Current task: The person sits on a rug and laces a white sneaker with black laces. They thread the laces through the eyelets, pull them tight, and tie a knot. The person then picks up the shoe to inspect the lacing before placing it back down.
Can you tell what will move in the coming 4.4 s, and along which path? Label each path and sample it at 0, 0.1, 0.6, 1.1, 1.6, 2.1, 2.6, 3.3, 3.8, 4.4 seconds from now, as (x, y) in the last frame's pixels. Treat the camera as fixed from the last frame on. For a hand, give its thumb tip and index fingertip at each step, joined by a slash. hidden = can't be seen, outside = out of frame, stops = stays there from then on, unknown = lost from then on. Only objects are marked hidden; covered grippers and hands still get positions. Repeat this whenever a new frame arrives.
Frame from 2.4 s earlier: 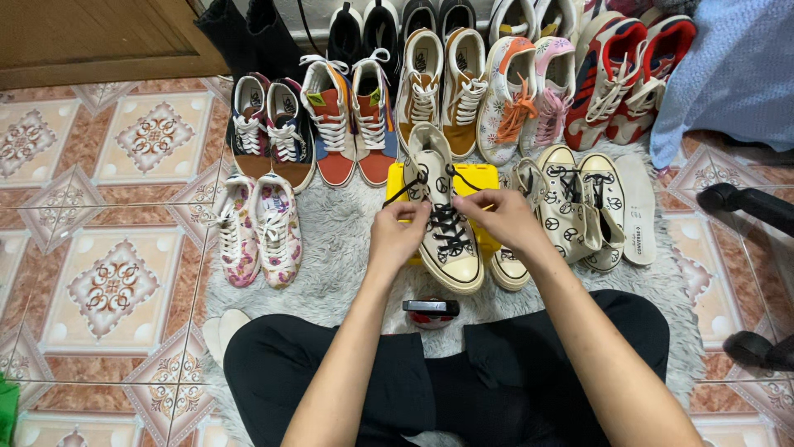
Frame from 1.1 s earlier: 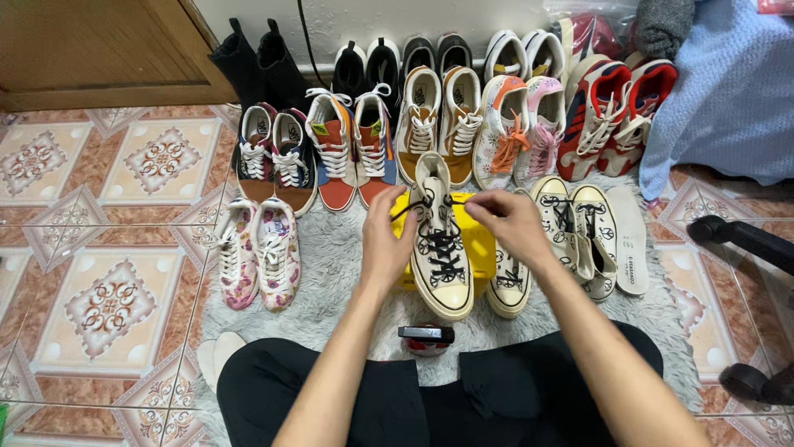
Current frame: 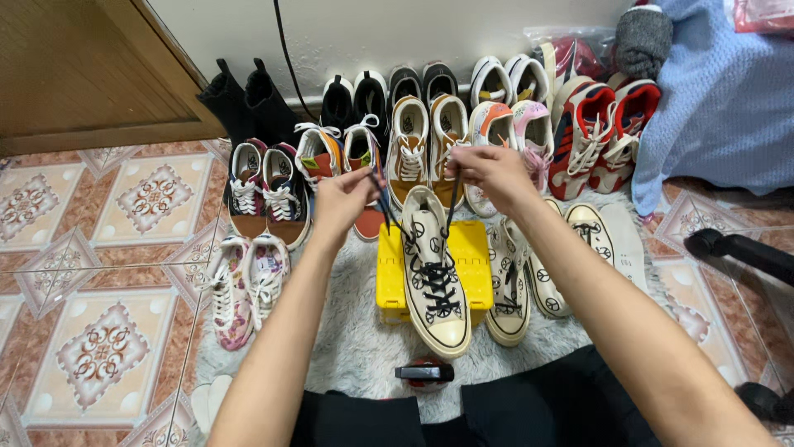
left hand: (376, 180)/(374, 169) (379, 156)/(380, 154) (416, 150)/(414, 140) (427, 150)/(416, 152) (385, 176)/(374, 183) (390, 271)/(387, 265) (410, 286)/(409, 276) (395, 260)/(384, 254) (426, 271)/(428, 254) (447, 253)/(437, 247)
right hand: (452, 154)/(453, 151) (444, 152)/(448, 146) (409, 121)/(412, 99) (419, 145)/(415, 138) (452, 159)/(448, 149) (476, 265)/(472, 270) (481, 234)/(476, 223) (449, 232)/(451, 214) (445, 233)/(450, 212) (442, 235)/(444, 221)

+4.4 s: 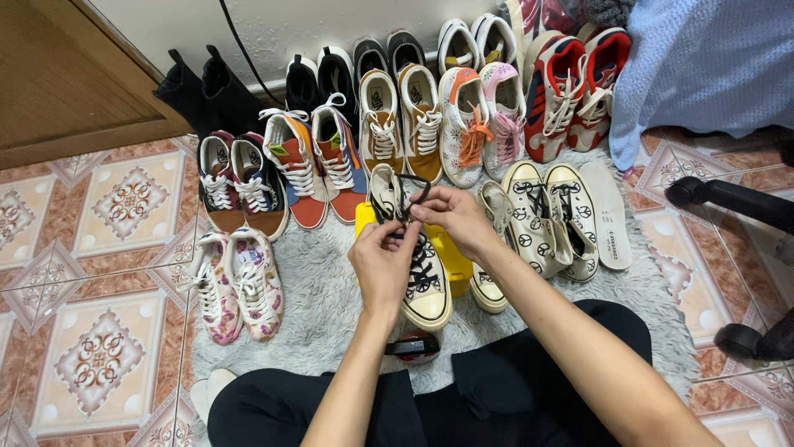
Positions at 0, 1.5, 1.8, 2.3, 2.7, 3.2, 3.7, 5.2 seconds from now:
black shoelace: (419, 256) (411, 259) (402, 261) (405, 257) (411, 258) (408, 257) (399, 260) (413, 255)
left hand: (415, 228)/(405, 223) (412, 291)/(407, 283) (385, 282)/(396, 269) (357, 231)/(356, 223) (382, 208)/(372, 201) (386, 217)/(370, 199) (405, 253)/(370, 216) (341, 294)/(332, 275)
right hand: (410, 210)/(412, 195) (408, 234)/(415, 225) (397, 247)/(396, 237) (390, 231)/(391, 226) (394, 228)/(396, 221) (392, 226)/(398, 217) (395, 285)/(393, 294) (480, 242)/(484, 225)

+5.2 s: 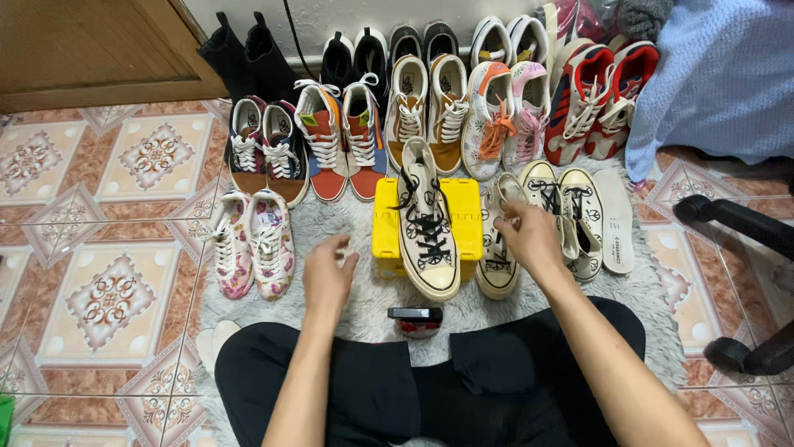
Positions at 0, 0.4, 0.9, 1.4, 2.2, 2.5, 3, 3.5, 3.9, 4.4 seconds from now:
left hand: (357, 256)/(350, 238) (397, 222)/(395, 214) (408, 198)/(396, 172) (426, 183)/(411, 156) (450, 161)/(435, 162) (419, 185)/(424, 169) (413, 173)/(420, 173) (406, 158)/(414, 159) (421, 214)/(424, 197) (414, 214)/(415, 214)
right hand: (494, 223)/(499, 209) (441, 208)/(445, 200) (459, 199)/(459, 196) (434, 180)/(445, 181) (452, 190)/(456, 184) (444, 217)/(443, 208) (439, 175)/(432, 178) (450, 157)/(436, 153) (445, 211)/(440, 202) (438, 218)/(435, 215)

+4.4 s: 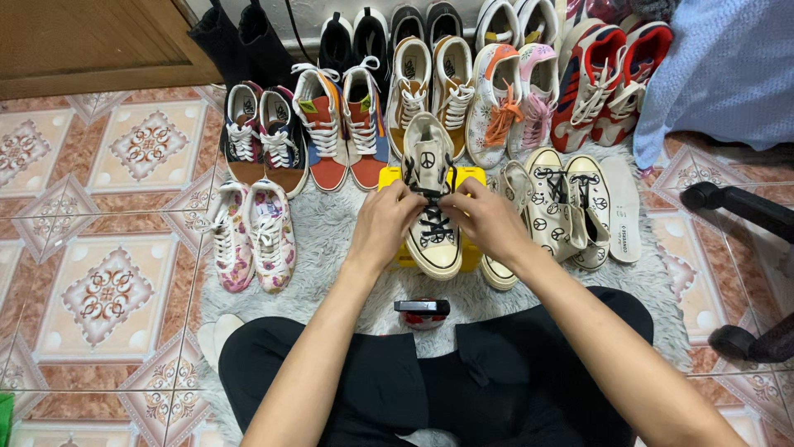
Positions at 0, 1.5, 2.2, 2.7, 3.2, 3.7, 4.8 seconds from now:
white high-top sneaker with peace signs: (431, 204) (433, 211) (433, 215) (435, 214) (432, 214) (437, 218) (440, 220)
black shoelace: (433, 212) (433, 218) (434, 223) (435, 221) (432, 221) (438, 226) (442, 228)
left hand: (422, 206)/(423, 207) (421, 210)/(421, 207) (411, 213)/(424, 205) (395, 207)/(417, 203) (401, 214)/(413, 196) (413, 226)/(418, 206) (423, 223)/(425, 223)
right hand: (448, 210)/(444, 207) (452, 212)/(451, 210) (462, 205)/(450, 201) (485, 201)/(452, 200) (454, 209)/(449, 205) (465, 215)/(454, 208) (471, 226)/(464, 220)

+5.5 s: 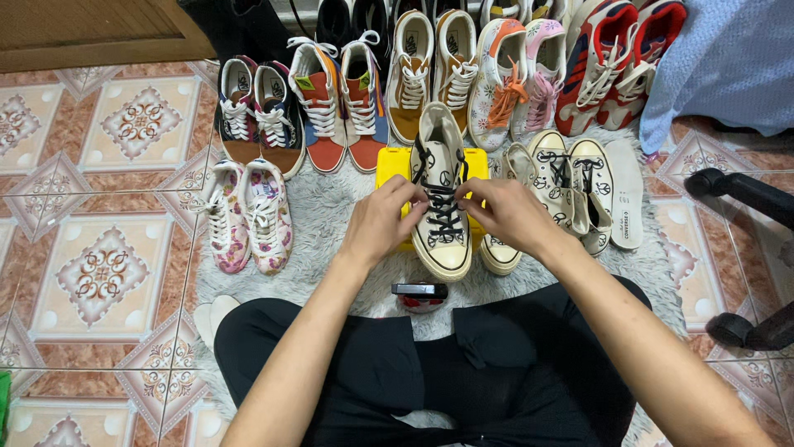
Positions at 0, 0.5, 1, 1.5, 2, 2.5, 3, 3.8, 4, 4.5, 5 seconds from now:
left hand: (426, 207)/(425, 201) (431, 208)/(429, 207) (431, 202)/(435, 194) (430, 204)/(423, 202) (437, 206)/(434, 204) (426, 213)/(429, 209) (431, 212)/(432, 209) (433, 226)/(433, 220) (438, 223)/(433, 220) (435, 226)/(433, 220) (413, 210)/(427, 186)
right hand: (464, 205)/(456, 200) (458, 209)/(453, 208) (457, 200)/(450, 194) (453, 207)/(458, 204) (446, 206)/(447, 202) (460, 204)/(455, 206) (452, 206)/(456, 209) (459, 220)/(459, 218) (457, 217)/(459, 219) (457, 220)/(456, 218) (472, 195)/(446, 181)

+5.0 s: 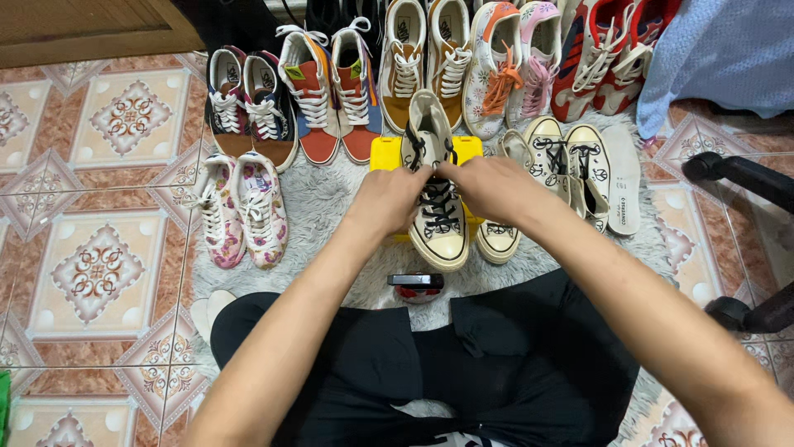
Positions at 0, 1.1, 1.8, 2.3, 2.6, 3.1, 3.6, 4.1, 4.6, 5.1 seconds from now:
left hand: (410, 201)/(424, 177) (421, 228)/(414, 226) (436, 208)/(435, 203) (426, 206)/(421, 206) (424, 203)/(421, 203) (427, 193)/(422, 194) (422, 195)/(423, 191) (426, 204)/(425, 204) (434, 207)/(424, 208) (421, 200)/(421, 193)
right hand: (469, 185)/(442, 171) (468, 216)/(468, 210) (451, 201)/(449, 199) (454, 202)/(455, 204) (456, 204)/(458, 204) (450, 193)/(448, 196) (450, 191)/(448, 188) (460, 203)/(459, 201) (458, 198)/(453, 202) (462, 190)/(453, 190)

